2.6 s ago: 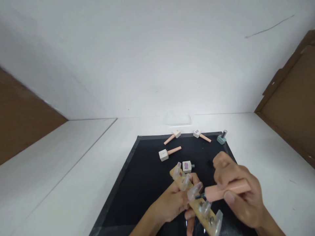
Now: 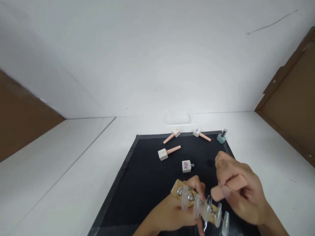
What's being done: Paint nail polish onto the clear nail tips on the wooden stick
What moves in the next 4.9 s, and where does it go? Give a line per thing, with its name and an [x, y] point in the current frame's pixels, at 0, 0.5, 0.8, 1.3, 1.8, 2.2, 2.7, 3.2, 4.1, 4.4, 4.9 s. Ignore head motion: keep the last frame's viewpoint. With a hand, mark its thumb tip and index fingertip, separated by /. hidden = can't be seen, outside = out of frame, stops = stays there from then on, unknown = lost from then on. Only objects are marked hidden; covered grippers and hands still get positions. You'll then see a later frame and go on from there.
wooden stick with clear nail tips: [199, 206] [201, 208] [201, 207] [202, 205] [202, 206] [203, 204] [203, 202] [204, 205] [197, 212] [196, 212] [193, 211]
pink nail polish brush cap: [228, 187] [234, 196] [234, 192] [226, 190] [235, 191] [235, 185] [235, 192] [228, 189] [229, 198] [229, 182] [226, 179]
left hand: [206, 221]/[196, 205] [214, 232]/[199, 205] [214, 227]/[200, 205] [212, 227]/[201, 205] [210, 225]/[199, 204] [209, 219]/[201, 203] [210, 215]/[201, 202] [209, 216]/[202, 203] [211, 227]/[194, 212] [208, 223]/[192, 212] [203, 216]/[190, 212]
right hand: [214, 189]/[228, 201] [218, 189]/[232, 202] [218, 186]/[231, 198] [217, 187]/[229, 198] [218, 185]/[231, 199] [221, 184]/[232, 195] [221, 189]/[236, 200] [222, 185]/[232, 200] [230, 195]/[230, 201] [229, 179]/[223, 185] [226, 186]/[223, 188]

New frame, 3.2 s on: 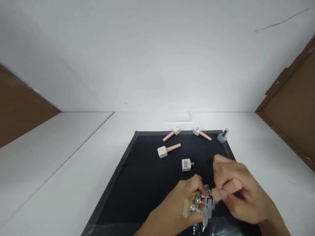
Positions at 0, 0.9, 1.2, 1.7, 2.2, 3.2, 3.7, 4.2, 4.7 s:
wooden stick with clear nail tips: [201, 204] [193, 210] [192, 211] [189, 209] [190, 209] [193, 202] [191, 202] [190, 202] [191, 206]
pink nail polish brush cap: [226, 189] [227, 199] [227, 183] [225, 179] [222, 183] [221, 180] [226, 177] [220, 175] [225, 174]
left hand: [205, 215]/[198, 202] [207, 226]/[190, 210] [204, 222]/[188, 210] [199, 215]/[186, 210] [198, 220]/[187, 211] [197, 213]/[189, 205] [200, 211]/[188, 202] [197, 203]/[186, 200] [195, 205]/[183, 199]
right hand: [219, 185]/[230, 200] [228, 196]/[228, 202] [228, 179]/[221, 185] [224, 186]/[221, 188] [209, 188]/[218, 199] [201, 180]/[215, 196] [212, 176]/[217, 190] [210, 174]/[214, 185] [217, 178]/[218, 187]

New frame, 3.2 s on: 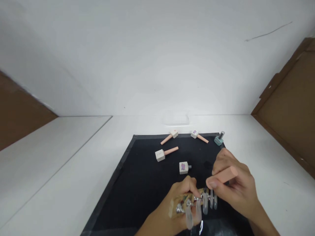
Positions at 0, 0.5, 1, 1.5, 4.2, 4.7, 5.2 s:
wooden stick with clear nail tips: [196, 202] [193, 201] [193, 201] [195, 204] [193, 196] stops
left hand: [199, 212]/[192, 205] [203, 209]/[191, 201] [201, 200]/[189, 200] [199, 202]/[186, 199] [196, 187]/[193, 191] [194, 185]/[195, 191] [194, 189]/[195, 194]
right hand: [204, 178]/[217, 192] [214, 173]/[219, 186] [212, 172]/[215, 182] [219, 175]/[220, 184] [219, 189]/[209, 187] [224, 187]/[208, 184] [222, 179]/[209, 184]

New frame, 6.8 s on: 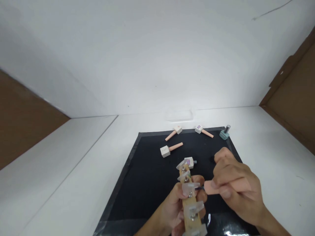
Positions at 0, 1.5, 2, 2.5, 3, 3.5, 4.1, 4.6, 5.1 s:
wooden stick with clear nail tips: [190, 199] [189, 198] [194, 201] [198, 204] [203, 206] [202, 207] [202, 206] [203, 206] [196, 205]
pink nail polish brush cap: [227, 186] [230, 187] [227, 189] [232, 194] [232, 196] [232, 197] [232, 195] [234, 188] [228, 181]
right hand: [223, 187]/[218, 194] [226, 184]/[221, 195] [227, 198]/[219, 201] [232, 198]/[225, 204] [231, 196]/[229, 205] [228, 191]/[231, 205] [222, 186]/[234, 201] [213, 180]/[237, 203] [226, 179]/[227, 202]

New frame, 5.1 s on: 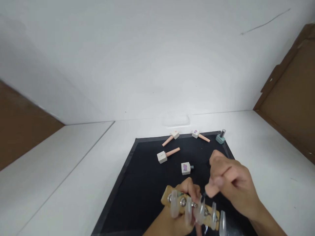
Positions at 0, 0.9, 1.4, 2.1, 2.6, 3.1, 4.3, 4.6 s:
wooden stick with clear nail tips: [193, 208] [194, 194] [215, 209] [224, 214] [214, 206] stops
pink nail polish brush cap: [220, 182] [254, 172] [278, 222] [279, 228] [267, 221] [266, 180] [241, 197] [237, 189]
open white polish bottle with purple label: [186, 168] [186, 168] [186, 168] [186, 168] [189, 173] [188, 168] [184, 171] [178, 165]
left hand: [202, 215]/[191, 207] [203, 214]/[197, 204] outside/[227, 222] [192, 195]/[190, 187] [187, 197]/[190, 178] [202, 193]/[189, 182] [188, 186]/[193, 163] [181, 178]/[186, 155]
right hand: [218, 180]/[221, 202] [245, 176]/[235, 168] outside/[266, 219] outside/[267, 228] outside/[252, 222] [269, 180]/[252, 187] [236, 198]/[232, 197] [232, 188]/[230, 190]

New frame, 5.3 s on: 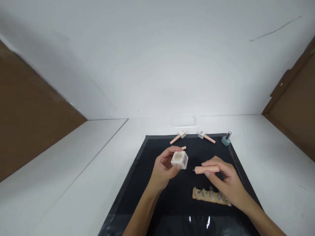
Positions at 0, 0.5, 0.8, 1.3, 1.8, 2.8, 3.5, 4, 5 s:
wooden stick with clear nail tips: [212, 197] [212, 197] [212, 197] [212, 197] [212, 197] [212, 197] [212, 197] [212, 201] [184, 179]
pink nail polish brush cap: [207, 170] [206, 174] [209, 175] [207, 176] [207, 177] [213, 168] [240, 188] [243, 201] [211, 178]
open white polish bottle with purple label: [180, 160] [178, 153] [181, 153] [182, 154] [183, 154] [180, 157] [184, 170] [182, 174] hidden
left hand: [183, 164]/[181, 153] [177, 151]/[181, 146] [177, 150]/[183, 150] [179, 151]/[184, 151] [179, 152]/[185, 151] [181, 160]/[183, 148] [186, 177]/[188, 169] [172, 178]/[180, 161] [159, 172]/[166, 173]
right hand: [204, 169]/[201, 169] [206, 175]/[196, 168] [208, 174]/[200, 168] [206, 175]/[200, 171] [205, 176]/[199, 172] [211, 166]/[205, 165] [233, 210]/[230, 184] [233, 213]/[234, 201] [202, 199]/[213, 175]

